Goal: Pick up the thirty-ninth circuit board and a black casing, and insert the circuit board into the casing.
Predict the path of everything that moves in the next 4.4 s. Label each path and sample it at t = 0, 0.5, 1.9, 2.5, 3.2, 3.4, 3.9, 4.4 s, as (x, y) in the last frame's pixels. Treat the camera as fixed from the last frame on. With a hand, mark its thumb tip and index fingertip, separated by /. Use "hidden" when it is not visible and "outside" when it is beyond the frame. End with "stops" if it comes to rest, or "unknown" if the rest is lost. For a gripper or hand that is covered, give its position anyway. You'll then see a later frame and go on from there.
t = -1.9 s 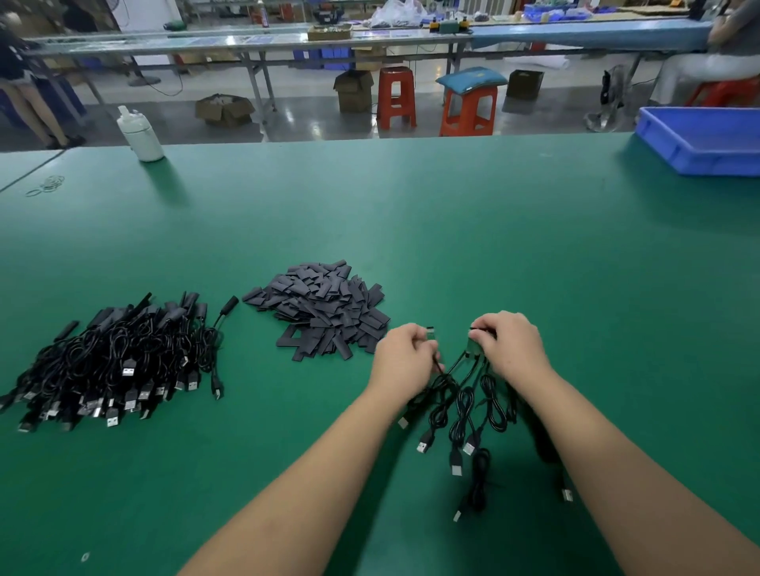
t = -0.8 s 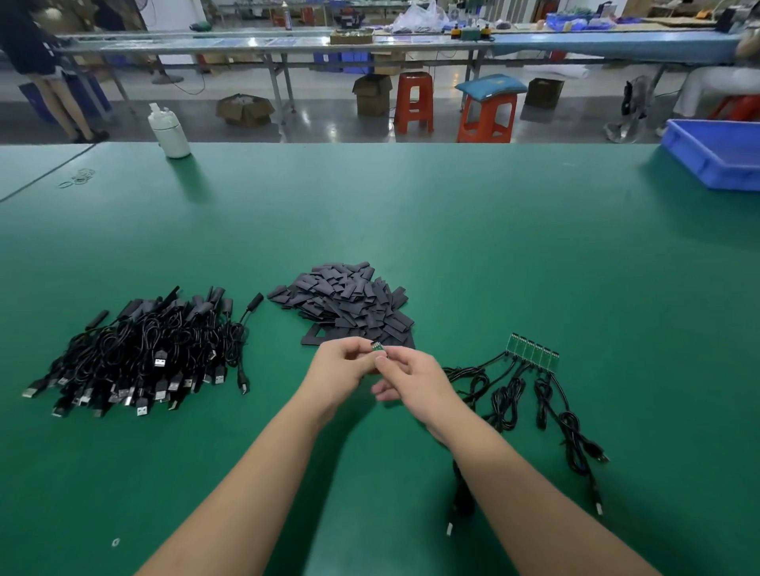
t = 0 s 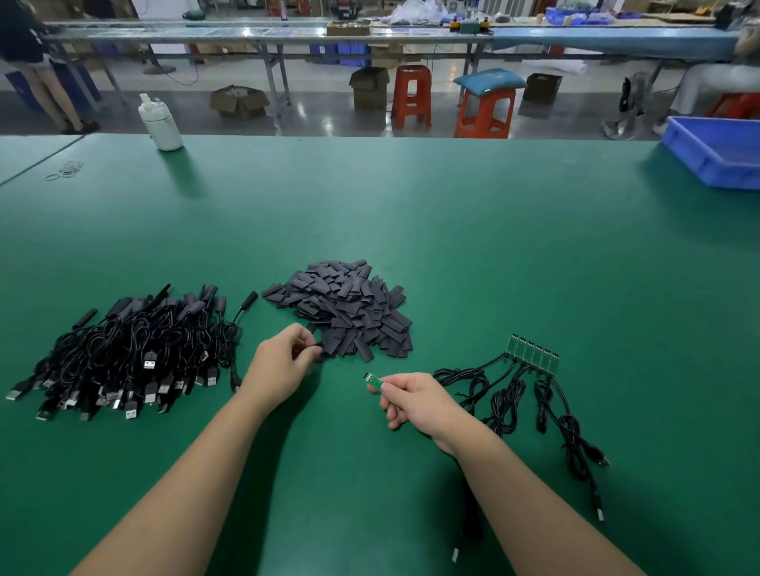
small circuit board with black USB cable: (373, 380) (370, 390) (372, 402) (371, 400) (369, 405) (370, 406) (378, 398) (369, 358)
flat black casing: (316, 349) (357, 384) (361, 401) (363, 400) (365, 404) (367, 406) (377, 398) (368, 357)
left hand: (318, 351)/(314, 353) (355, 393)/(360, 374) (356, 402)/(367, 397) (365, 403)/(373, 388) (360, 402)/(366, 400) (363, 412)/(371, 405) (353, 409)/(372, 386) (362, 379)/(354, 341)
right hand: (385, 387)/(373, 386) (380, 393)/(367, 395) (376, 401)/(364, 395) (373, 399)/(369, 417) (376, 400)/(367, 413) (375, 403)/(368, 422) (385, 397)/(366, 401) (384, 369)/(373, 366)

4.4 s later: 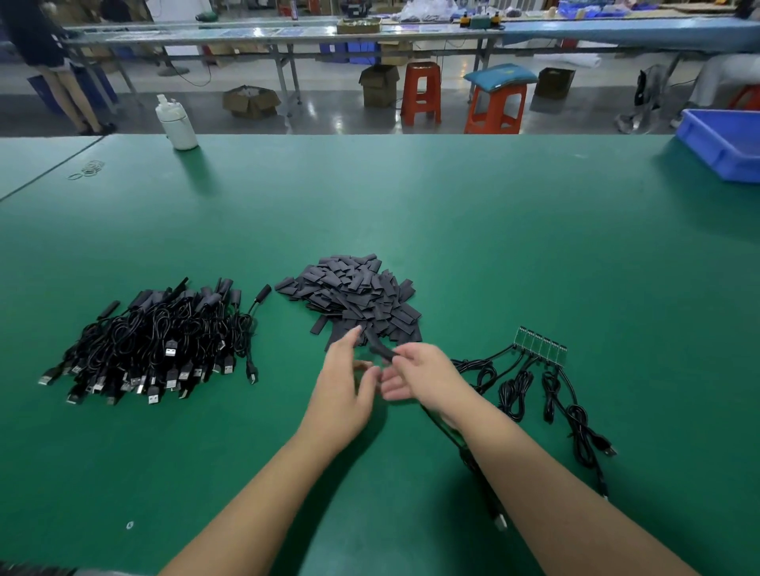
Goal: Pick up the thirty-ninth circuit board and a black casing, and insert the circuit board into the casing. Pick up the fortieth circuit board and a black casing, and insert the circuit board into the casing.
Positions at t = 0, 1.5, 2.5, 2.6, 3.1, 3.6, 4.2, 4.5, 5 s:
green circuit board strip with black USB cables: (540, 346) (478, 337) (497, 340) (495, 342) (504, 346) stops
small circuit board with black USB cable: hidden hidden (422, 338) (406, 343) (380, 349) (372, 366) (367, 378) (366, 381) (367, 384)
flat black casing: (318, 325) (318, 325) (318, 325) (318, 325) (318, 325) (321, 325) (311, 337) (311, 362) (350, 380)
left hand: (372, 367)/(365, 330) (455, 338)/(445, 318) (422, 345)/(426, 359) (410, 347)/(415, 361) (382, 343)/(381, 348) (328, 319)/(328, 328) (309, 341)/(316, 335) (315, 363)/(314, 358) (346, 382)/(352, 374)
right hand: (394, 358)/(383, 356) (471, 325)/(467, 322) (485, 330)/(485, 331) (481, 328)/(486, 316) (380, 358)/(372, 368) (380, 375)/(377, 373) (376, 386)/(372, 380) stops

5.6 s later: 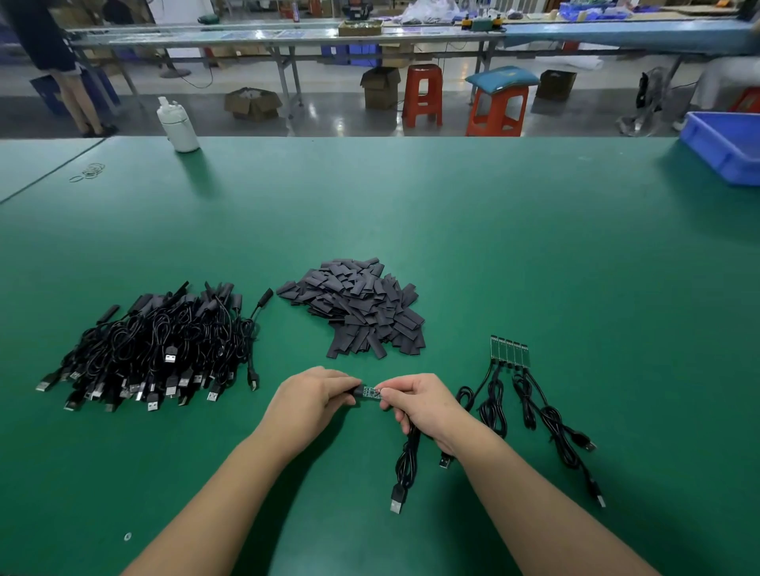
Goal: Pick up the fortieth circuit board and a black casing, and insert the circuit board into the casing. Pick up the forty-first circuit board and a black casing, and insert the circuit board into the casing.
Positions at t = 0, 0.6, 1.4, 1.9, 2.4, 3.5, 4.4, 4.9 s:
green circuit board strip with black USB cables: (509, 352) (509, 352) (509, 352) (509, 352) (509, 352) (479, 346) (503, 354) (507, 358)
small circuit board with black USB cable: (372, 393) (370, 396) (371, 399) (378, 404) (414, 334) hidden hidden hidden
flat black casing: (357, 391) (357, 391) (367, 398) (377, 404) (415, 333) hidden hidden hidden
small circuit board with black USB cable: hidden hidden hidden hidden hidden hidden (414, 340) (393, 359)
left hand: (353, 395)/(360, 381) (353, 388)/(359, 378) (361, 397)/(373, 390) (361, 408)/(379, 390) (403, 405)/(394, 395) (421, 344)/(417, 330) (413, 344)/(424, 359) (387, 342)/(394, 353)
right hand: (382, 393)/(374, 390) (379, 396)/(372, 392) (378, 400)/(369, 395) (385, 401)/(372, 389) (408, 352)/(398, 340) (477, 332)/(473, 333) (496, 339)/(495, 339) (404, 379)/(400, 367)

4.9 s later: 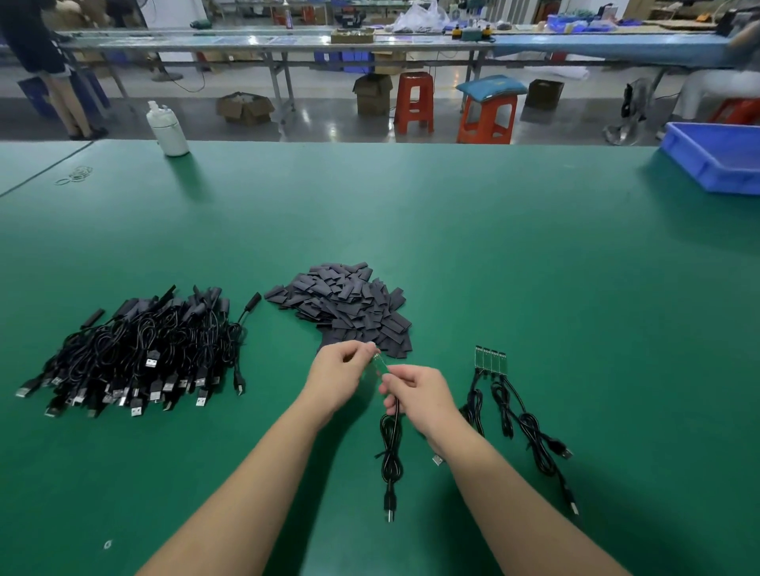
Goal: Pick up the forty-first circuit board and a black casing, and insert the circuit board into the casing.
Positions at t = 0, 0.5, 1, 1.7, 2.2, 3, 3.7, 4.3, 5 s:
small circuit board with black USB cable: (379, 362) (381, 376) (375, 382) (371, 395) (372, 391) (369, 399) (373, 401) (369, 407) (367, 406)
flat black casing: hidden (364, 352) (347, 395) (352, 389) (353, 389) (353, 397) (366, 399) (362, 405) (365, 406)
left hand: (373, 346)/(379, 357) (361, 352)/(365, 347) (345, 394)/(350, 387) (350, 394)/(356, 385) (350, 398)/(356, 384) (349, 403)/(358, 392) (359, 414)/(362, 402) (362, 408)/(366, 398) (361, 409)/(370, 383)
right hand: (390, 383)/(386, 370) (393, 387)/(383, 382) (386, 389)/(378, 386) (380, 395)/(369, 408) (381, 393)/(371, 406) (379, 398)/(369, 412) (380, 399)/(376, 418) (375, 405)/(372, 416) (379, 404)/(368, 388)

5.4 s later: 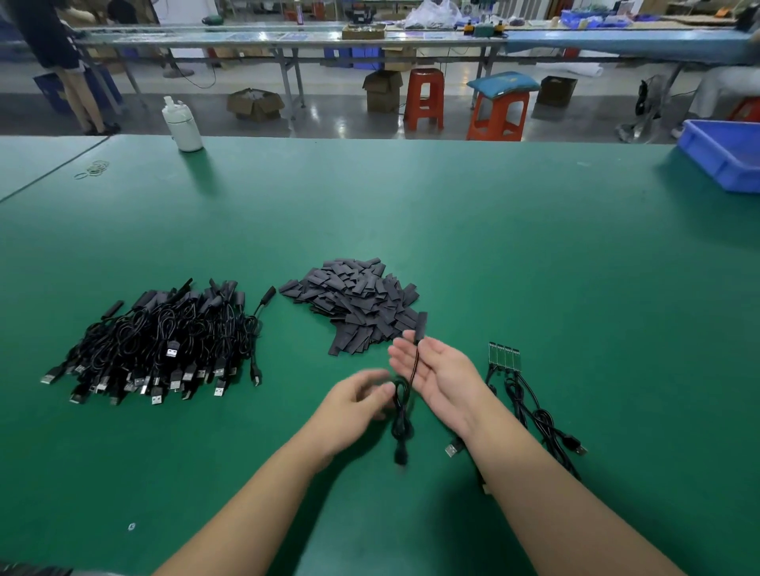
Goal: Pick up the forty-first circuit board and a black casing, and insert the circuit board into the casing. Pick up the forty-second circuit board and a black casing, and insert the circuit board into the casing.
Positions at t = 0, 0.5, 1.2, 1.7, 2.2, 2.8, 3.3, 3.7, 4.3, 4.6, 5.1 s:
green circuit board strip with black USB cables: (505, 357) (502, 358) (499, 358) (487, 353) (486, 351) (508, 357) stops
small circuit board with black USB cable: hidden hidden hidden hidden hidden (390, 348) (394, 358) (393, 374) (393, 377) stops
flat black casing: hidden hidden hidden hidden hidden hidden hidden (335, 351) (332, 348) (335, 371) (368, 379)
left hand: (391, 390)/(393, 376) (274, 327)/(266, 323) (235, 332)/(218, 331) (383, 323)/(387, 320) (469, 357)/(460, 375) (392, 352)/(394, 356) (368, 337)/(370, 348) (336, 350)/(332, 356) (329, 354)/(322, 353) (328, 368)/(330, 362) (363, 382)/(367, 376)
right hand: (418, 343)/(400, 338) (490, 337)/(489, 322) (498, 354)/(499, 346) (485, 350)/(483, 342) (477, 347)/(477, 350) (511, 334)/(502, 324) (399, 370)/(388, 371) (405, 384)/(391, 384) (404, 383)/(389, 388) (407, 382)/(392, 384) (395, 377)/(393, 398)

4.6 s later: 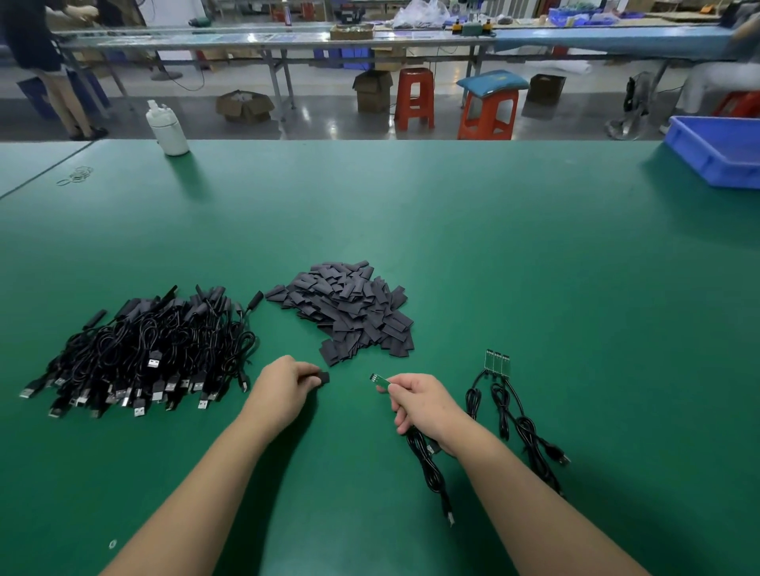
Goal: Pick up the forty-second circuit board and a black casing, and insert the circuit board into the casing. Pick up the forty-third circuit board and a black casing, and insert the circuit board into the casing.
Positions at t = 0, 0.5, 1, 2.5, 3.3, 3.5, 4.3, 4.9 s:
green circuit board strip with black USB cables: (498, 363) (498, 363) (498, 363) (498, 363) (498, 363) (488, 360) (450, 347) hidden
small circuit board with black USB cable: (380, 381) (377, 387) (382, 381) (376, 394) (397, 333) (266, 269) hidden hidden
flat black casing: (322, 376) (354, 385) (363, 381) (371, 393) (397, 333) (266, 268) hidden hidden
small circuit board with black USB cable: hidden hidden hidden hidden hidden hidden (438, 347) (393, 351)
left hand: (315, 374)/(317, 367) (349, 388)/(354, 382) (356, 386)/(364, 374) (367, 395)/(376, 386) (370, 375)/(370, 371) (252, 326)/(236, 316) (441, 358)/(439, 370) (396, 358)/(395, 361)
right hand: (394, 386)/(379, 388) (382, 382)/(380, 403) (393, 388)/(386, 381) (383, 392)/(374, 391) (408, 331)/(408, 328) (490, 345)/(514, 328) (445, 348)/(448, 351) (441, 342)/(436, 342)

